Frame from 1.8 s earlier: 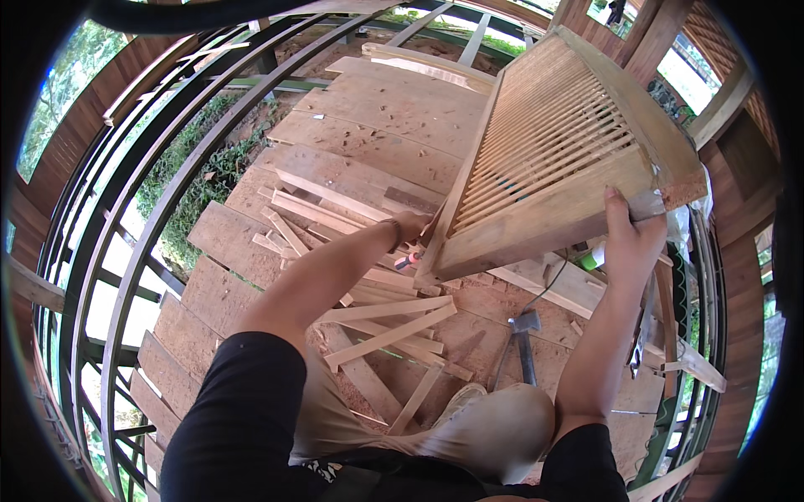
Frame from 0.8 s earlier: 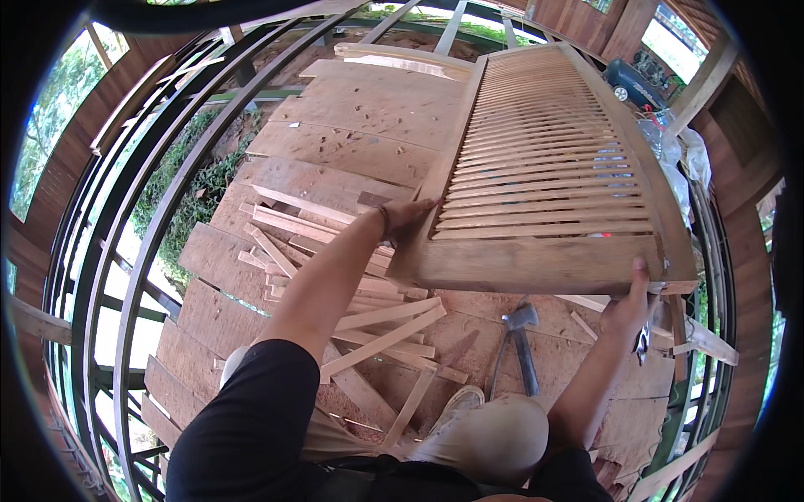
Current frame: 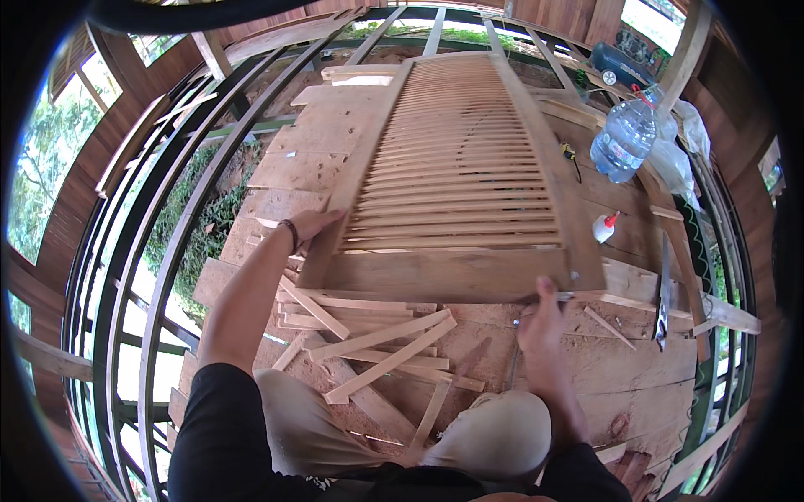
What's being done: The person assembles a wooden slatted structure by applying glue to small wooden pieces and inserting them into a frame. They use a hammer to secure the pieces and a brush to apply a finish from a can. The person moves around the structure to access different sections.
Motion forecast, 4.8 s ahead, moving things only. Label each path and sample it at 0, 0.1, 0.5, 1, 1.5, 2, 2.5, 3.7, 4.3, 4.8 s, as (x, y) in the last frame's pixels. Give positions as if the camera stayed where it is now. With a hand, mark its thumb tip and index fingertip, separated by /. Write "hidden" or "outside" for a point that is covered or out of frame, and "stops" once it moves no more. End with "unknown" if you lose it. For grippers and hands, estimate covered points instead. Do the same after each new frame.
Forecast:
wooden louvered panel: (452, 163) (431, 168) (412, 181) (419, 203) (430, 207) stops
left hand: (343, 214)/(332, 234) (326, 214)/(311, 234) (315, 236)/(298, 249) (298, 232)/(293, 241) (442, 292)/(438, 261) (444, 338)/(470, 296) (444, 333)/(470, 295) (445, 335)/(470, 296) (447, 338)/(473, 296) (453, 338)/(478, 295)
right hand: (541, 281)/(551, 272) (509, 289)/(514, 280) (468, 320)/(459, 316) (447, 330)/(437, 329) (466, 346)/(459, 349) (499, 326)/(495, 322) (490, 320)/(493, 315) (524, 309)/(524, 310) (566, 298)/(567, 293) (524, 314)/(522, 314)

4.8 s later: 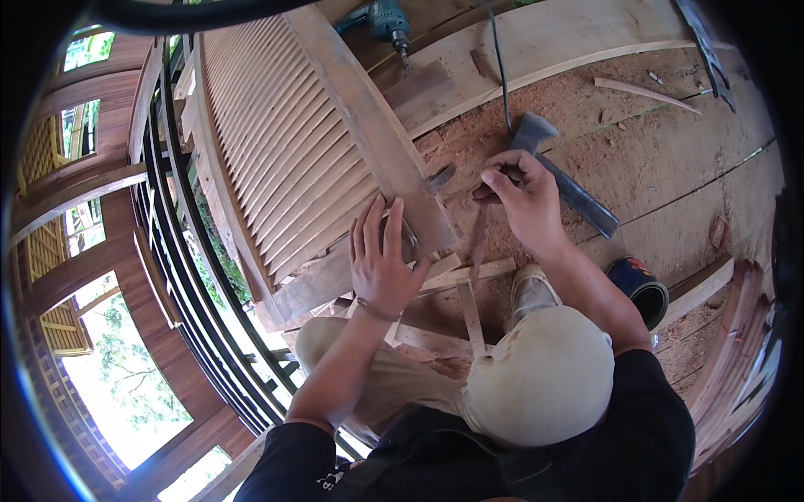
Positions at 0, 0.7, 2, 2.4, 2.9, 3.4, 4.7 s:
left hand: (419, 254)/(398, 200) (421, 255)/(399, 201) (419, 256)/(398, 202) (421, 254)/(400, 200) (423, 252)/(400, 196) (410, 264)/(387, 206) (376, 351)/(380, 322)
right hand: (486, 171)/(486, 167) (470, 213)/(456, 202) (519, 185)/(517, 177) (509, 194)/(511, 190) (464, 212)/(458, 207) (472, 200)/(467, 197) (498, 280)/(502, 276)

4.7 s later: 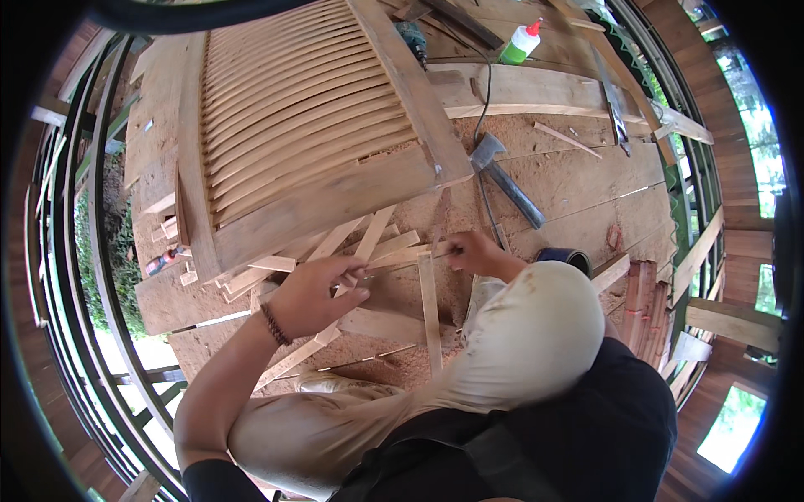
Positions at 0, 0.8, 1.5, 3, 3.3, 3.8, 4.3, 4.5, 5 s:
left hand: (363, 297)/(365, 266) (385, 160)/(378, 129) (390, 161)/(379, 133) (396, 181)/(384, 143) (394, 184)/(385, 145) (394, 183)/(383, 146) (407, 168)/(396, 133) (396, 172)/(388, 134) (545, 368)/(527, 357)
right hand: (448, 259)/(450, 257) (465, 211)/(461, 209) (467, 209)/(464, 207) (521, 70)/(529, 75) (521, 70)/(528, 75) (521, 69)/(529, 74) (539, 72)/(541, 75) (534, 132)/(531, 139) (602, 363)/(594, 361)

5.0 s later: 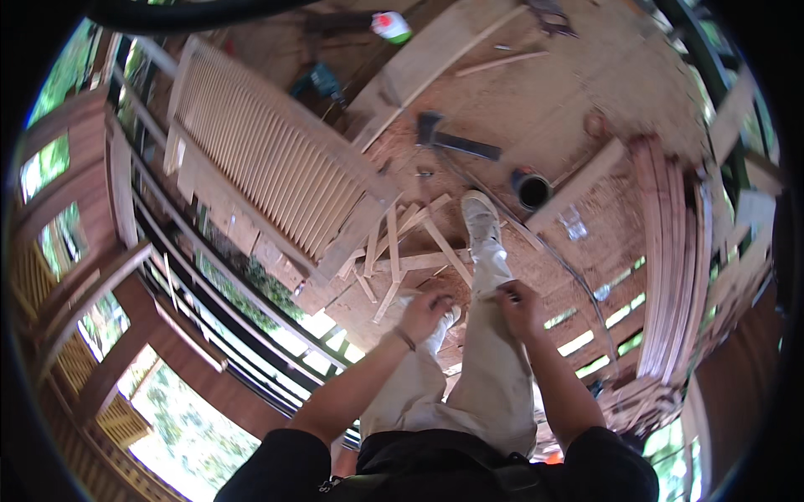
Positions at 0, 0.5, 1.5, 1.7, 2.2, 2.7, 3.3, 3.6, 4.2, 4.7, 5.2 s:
left hand: (446, 300)/(447, 291) (411, 359)/(412, 356) (437, 450)/(439, 446) (506, 462)/(507, 458) (561, 486)/(562, 480) (568, 488)/(565, 484) (613, 470)/(610, 464) (637, 453)/(632, 447) (660, 442)/(658, 435) (560, 428)/(553, 421) (521, 363)/(522, 352)
right hand: (498, 292)/(500, 288) (423, 370)/(435, 350) (441, 476)/(472, 458) (507, 483)/(535, 464) (557, 494)/(576, 473) (561, 495)/(573, 480) (609, 473)/(625, 456) (639, 460)/(655, 441) (669, 432)/(672, 420) (653, 411)/(656, 394) (626, 275)/(625, 261)

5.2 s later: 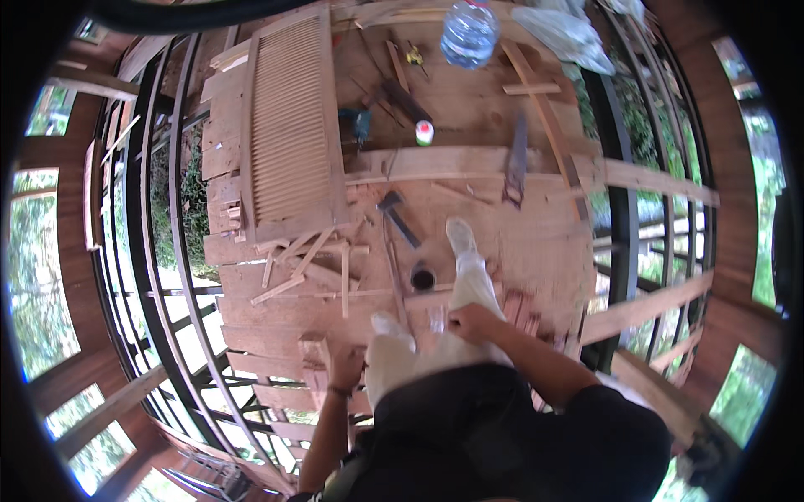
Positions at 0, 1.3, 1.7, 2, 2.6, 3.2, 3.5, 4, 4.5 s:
left hand: (363, 354)/(366, 351) (389, 244)/(388, 243) (403, 245)/(403, 243) (401, 247)/(400, 246) (367, 232)/(369, 230) (372, 237)/(374, 235) stops
right hand: (448, 329)/(451, 326) (403, 136)/(406, 135) (403, 129)/(405, 128) (402, 129)/(404, 127) (368, 191)/(367, 192) (350, 212)/(349, 210) stops

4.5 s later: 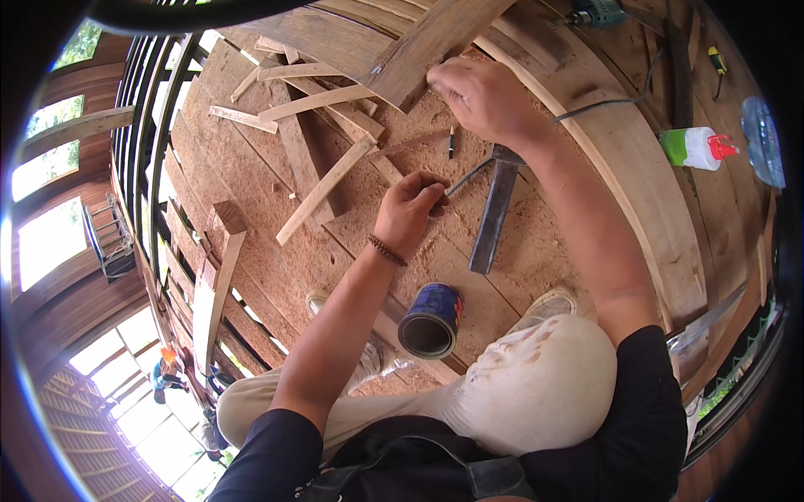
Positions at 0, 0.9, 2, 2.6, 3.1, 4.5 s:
wooden louvered panel: (383, 15) (383, 15) outside outside outside hidden
left hand: (437, 185)/(446, 186) (347, 107)/(359, 104) (275, 18)/(281, 27) outside/(249, 4) outside unknown
right hand: (438, 86)/(433, 81) (464, 99)/(462, 94) (584, 81)/(588, 69) stops

